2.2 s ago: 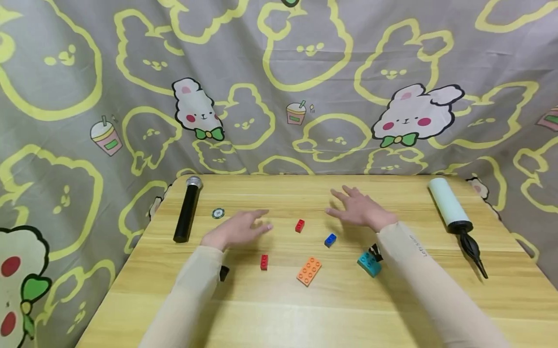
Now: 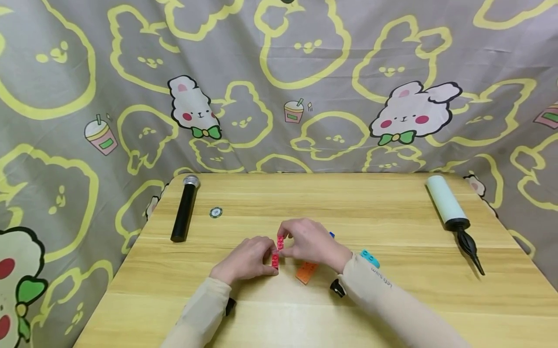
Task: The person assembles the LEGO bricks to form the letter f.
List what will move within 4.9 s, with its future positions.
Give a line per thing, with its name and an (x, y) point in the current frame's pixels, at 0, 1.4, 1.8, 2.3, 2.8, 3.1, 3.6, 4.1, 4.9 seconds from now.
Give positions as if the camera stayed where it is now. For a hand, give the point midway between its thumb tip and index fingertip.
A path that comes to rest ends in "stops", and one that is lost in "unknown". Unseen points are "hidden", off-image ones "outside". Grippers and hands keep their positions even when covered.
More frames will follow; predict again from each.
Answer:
small red LEGO brick: (281, 243) (276, 256) (275, 257) (275, 257) (275, 257) (275, 258) (275, 259) (276, 266) hidden
flat orange LEGO brick: (306, 273) (306, 273) (306, 273) (306, 273) (306, 273) (306, 267) (302, 260) (283, 254) (278, 255)
right hand: (280, 249) (275, 264) (276, 265) (275, 264) (309, 267) (306, 270) (302, 265) (283, 259) (277, 261)

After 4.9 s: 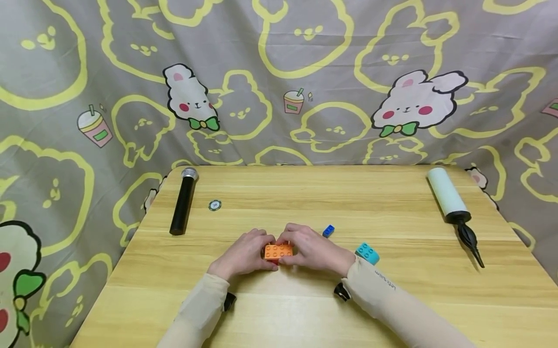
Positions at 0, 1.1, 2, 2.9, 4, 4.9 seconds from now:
small dark blue LEGO brick: (329, 231) (329, 231) (328, 231) (313, 223) (274, 247) (275, 246)
right hand: (277, 255) (278, 251) (329, 239) (314, 228) (273, 253) (274, 252)

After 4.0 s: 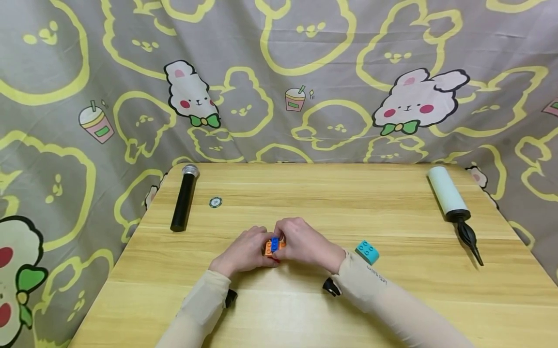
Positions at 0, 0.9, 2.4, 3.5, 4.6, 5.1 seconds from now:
turquoise LEGO brick: (367, 252) (367, 252) (367, 252) (367, 252) (365, 247) (335, 230)
right hand: (274, 250) (275, 250) (276, 250) (364, 233) (366, 252) (335, 236)

